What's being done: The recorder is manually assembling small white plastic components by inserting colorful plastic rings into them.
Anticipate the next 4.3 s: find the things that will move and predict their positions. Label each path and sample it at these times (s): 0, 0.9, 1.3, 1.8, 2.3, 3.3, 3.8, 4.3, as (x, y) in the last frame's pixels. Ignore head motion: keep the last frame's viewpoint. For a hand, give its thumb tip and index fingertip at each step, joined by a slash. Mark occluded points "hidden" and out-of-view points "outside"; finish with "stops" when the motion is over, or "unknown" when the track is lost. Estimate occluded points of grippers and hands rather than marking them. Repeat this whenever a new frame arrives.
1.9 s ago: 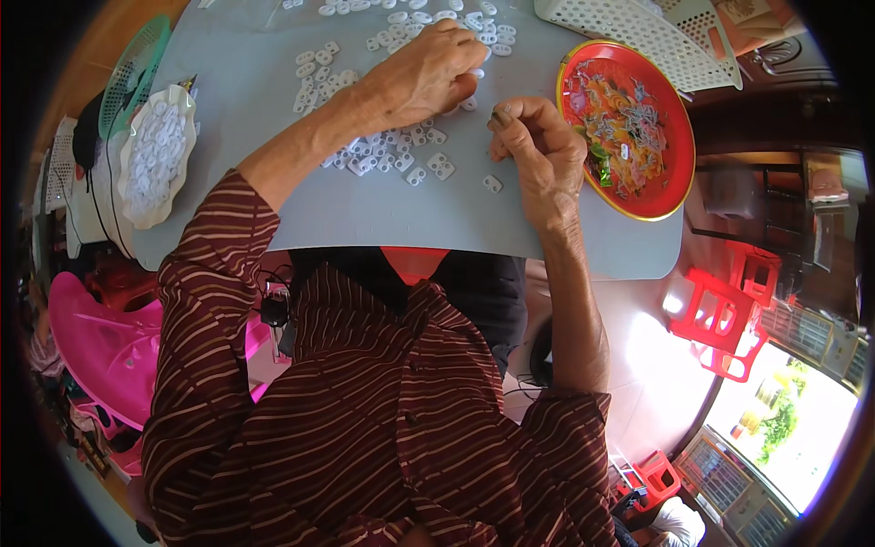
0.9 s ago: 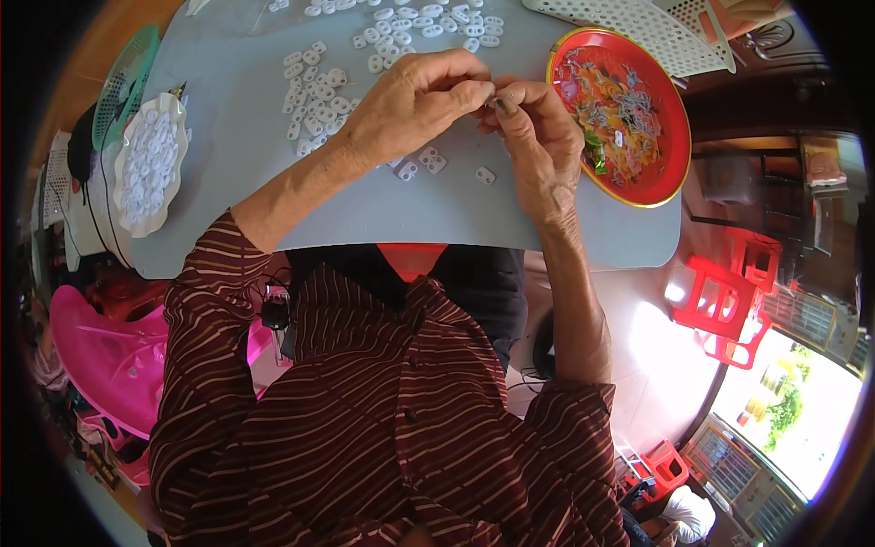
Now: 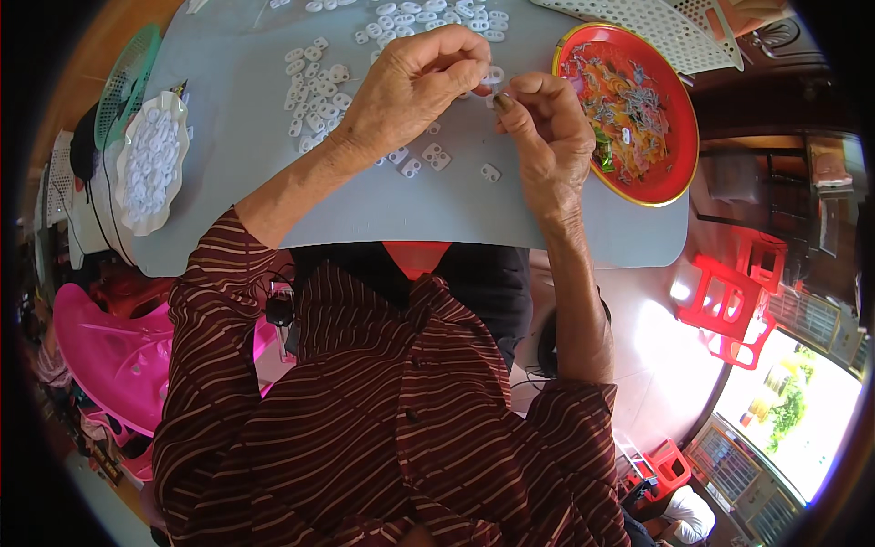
white plastic base piece: (496, 100) (494, 103) (496, 100) (489, 100) (483, 103) (489, 123) (490, 119) outside
white oval plastic cover: (491, 75) (493, 82) (498, 88) (493, 85) (486, 90) (489, 116) (489, 114) outside
left hand: (479, 67)/(482, 70) (485, 70)/(487, 74) (490, 82)/(493, 76) (486, 78)/(477, 87) (480, 82)/(468, 90) (480, 106)/(465, 120) (482, 107)/(466, 122) (413, 20)/(415, 67)
right hand: (502, 105)/(513, 88) (504, 106)/(512, 87) (508, 103)/(516, 84) (500, 104)/(511, 84) (475, 114)/(491, 83) (476, 137)/(492, 108) (480, 131)/(494, 110) outside

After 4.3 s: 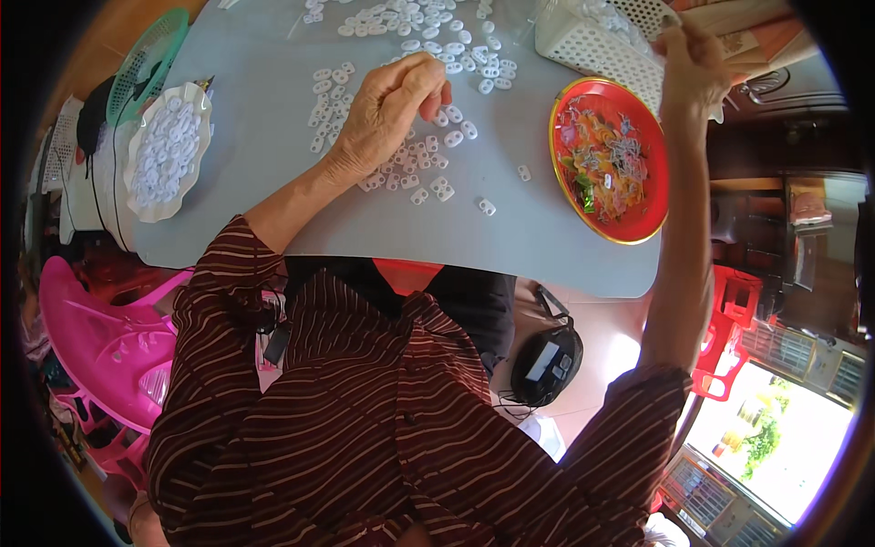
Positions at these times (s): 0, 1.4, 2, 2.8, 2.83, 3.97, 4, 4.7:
white plastic base piece: (524, 174) (470, 133) (468, 122) (449, 125) (451, 127) (471, 143) stops
small plastic ring: hidden hidden hidden hidden hidden (487, 159) (483, 159) (476, 130)
left hand: (440, 63)/(433, 103) (458, 130)/(460, 133) (458, 112)/(466, 141) (439, 114)/(448, 129) (443, 117)/(450, 133) (463, 136)/(470, 146) (462, 135)/(469, 145) (466, 137)/(470, 153)
right hand: (669, 30)/(674, 21) (486, 126)/(483, 116) (485, 124)/(486, 117) (542, 101)/(543, 98) (560, 104)/(560, 101) (509, 159)/(505, 153) (496, 164)/(490, 160) (494, 133)/(498, 124)

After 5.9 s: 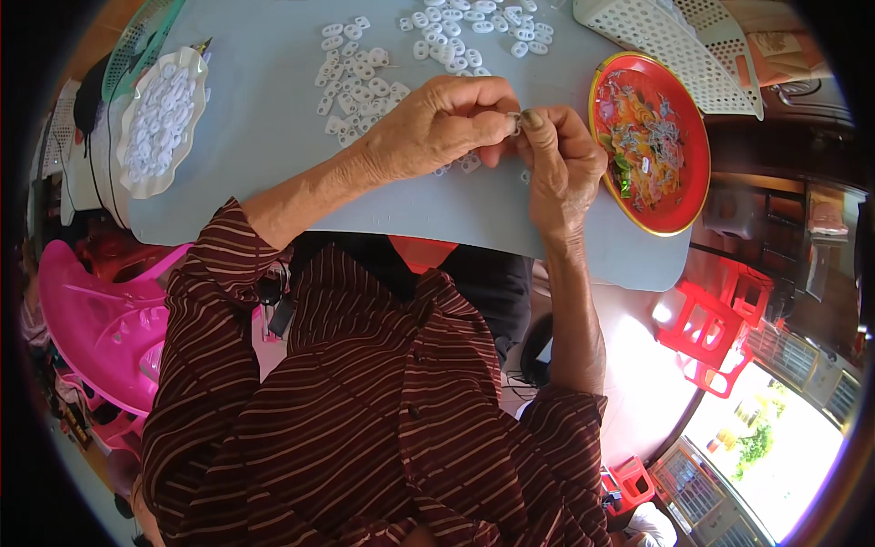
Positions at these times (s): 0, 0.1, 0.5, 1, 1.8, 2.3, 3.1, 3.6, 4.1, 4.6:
white plastic base piece: (517, 123) (513, 123) (507, 120) (512, 126) (515, 122) (513, 117) (554, 149) (537, 144) (538, 139) (537, 135)
left hand: (508, 122)/(511, 133) (506, 123)/(509, 134) (499, 116)/(491, 132) (505, 123)/(498, 141) (506, 125)/(505, 132) (507, 118)/(502, 126) (478, 79)/(488, 71) (494, 98)/(504, 83) (530, 106)/(532, 114) (540, 112)/(535, 115)
right hand: (529, 114)/(519, 122) (527, 111)/(518, 122) (523, 115)/(524, 105) (529, 118)/(542, 100) (526, 119)/(518, 120) (528, 113)/(519, 117) (557, 154)/(558, 149) (540, 151)/(541, 143) (544, 146)/(543, 139) (543, 146)/(546, 135)

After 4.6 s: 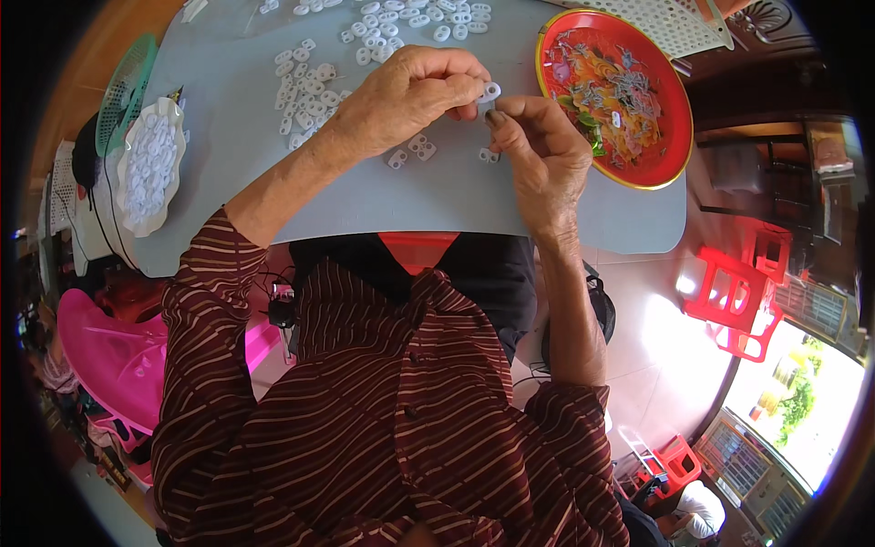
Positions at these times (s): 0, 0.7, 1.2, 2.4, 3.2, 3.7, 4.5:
white plastic base piece: (488, 111) (493, 114) (488, 115) (485, 136) outside hidden hidden
white oval plastic cover: (488, 92) (499, 102) (492, 102) (485, 131) outside hidden hidden
white plastic base piece: (488, 155) (488, 155) (488, 155) (488, 155) (488, 155) (487, 159) (476, 89)
left hand: (481, 86)/(483, 92) (491, 100)/(477, 109) (477, 102)/(469, 109) (471, 127)/(467, 134) outside/(399, 40) (432, 45)/(429, 88) (465, 77)/(468, 113)
right hand: (496, 120)/(499, 109) (499, 116)/(510, 91) (494, 120)/(503, 92) (474, 147)/(491, 127) outside (513, 175)/(511, 165) (493, 93)/(492, 80)

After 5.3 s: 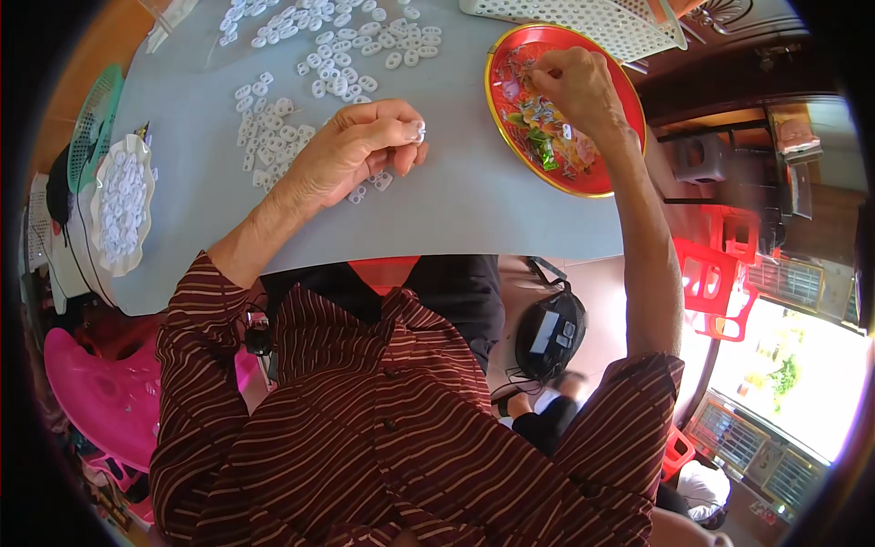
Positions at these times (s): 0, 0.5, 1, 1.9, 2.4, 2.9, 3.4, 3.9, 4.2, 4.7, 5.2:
white plastic base piece: (418, 130) (418, 121) (410, 113) (417, 127) (422, 130) (429, 129) (427, 130) (432, 135) (432, 129) (444, 121) (436, 127)
white oval plastic cover: hidden hidden hidden hidden hidden hidden hidden hidden (400, 51) (433, 107) (433, 103)
small plastic ring: hidden (533, 79) (428, 140) (426, 131) (428, 124) (432, 122) (430, 124) hidden hidden hidden hidden
left hand: (409, 128)/(421, 139) (412, 117)/(422, 131) (407, 113)/(418, 129) (411, 128)/(412, 140) (418, 131)/(418, 143) (423, 135)/(423, 137) (425, 135)/(432, 144) (399, 61)/(393, 58) (399, 49)/(396, 50) (420, 104)/(434, 106) (427, 98)/(427, 119)
right hand: (541, 75)/(540, 74) (545, 79)/(557, 78) (435, 150)/(431, 141) (439, 131)/(450, 104) (435, 130)/(439, 127) (443, 119)/(443, 133) (439, 126)/(441, 137) (441, 128)/(444, 126) (433, 128)/(436, 127) (457, 115)/(447, 108) (443, 126)/(449, 109)

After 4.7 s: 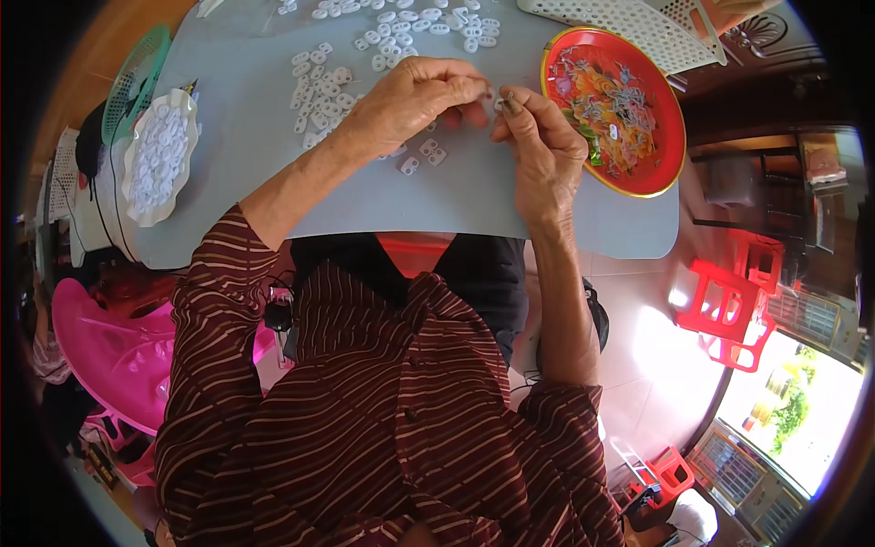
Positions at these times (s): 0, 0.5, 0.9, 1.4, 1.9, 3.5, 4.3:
white plastic base piece: (500, 105) (493, 110) (495, 110) (492, 105) (487, 116) (484, 122) (493, 119)
white oval plastic cover: (488, 93) (490, 88) (496, 93) (493, 93) (490, 107) (487, 113) (494, 114)
left hand: (477, 88)/(489, 93) (485, 82)/(483, 104) (495, 88)/(482, 102) (486, 88)/(478, 93) (476, 97)/(470, 106) (476, 102)/(467, 115) (485, 101)/(473, 119)
right hand: (512, 103)/(502, 95) (497, 111)/(505, 97) (500, 110)/(507, 86) (487, 111)/(501, 86) (470, 128)/(491, 100) (469, 131)/(490, 108) (480, 127)/(497, 113)

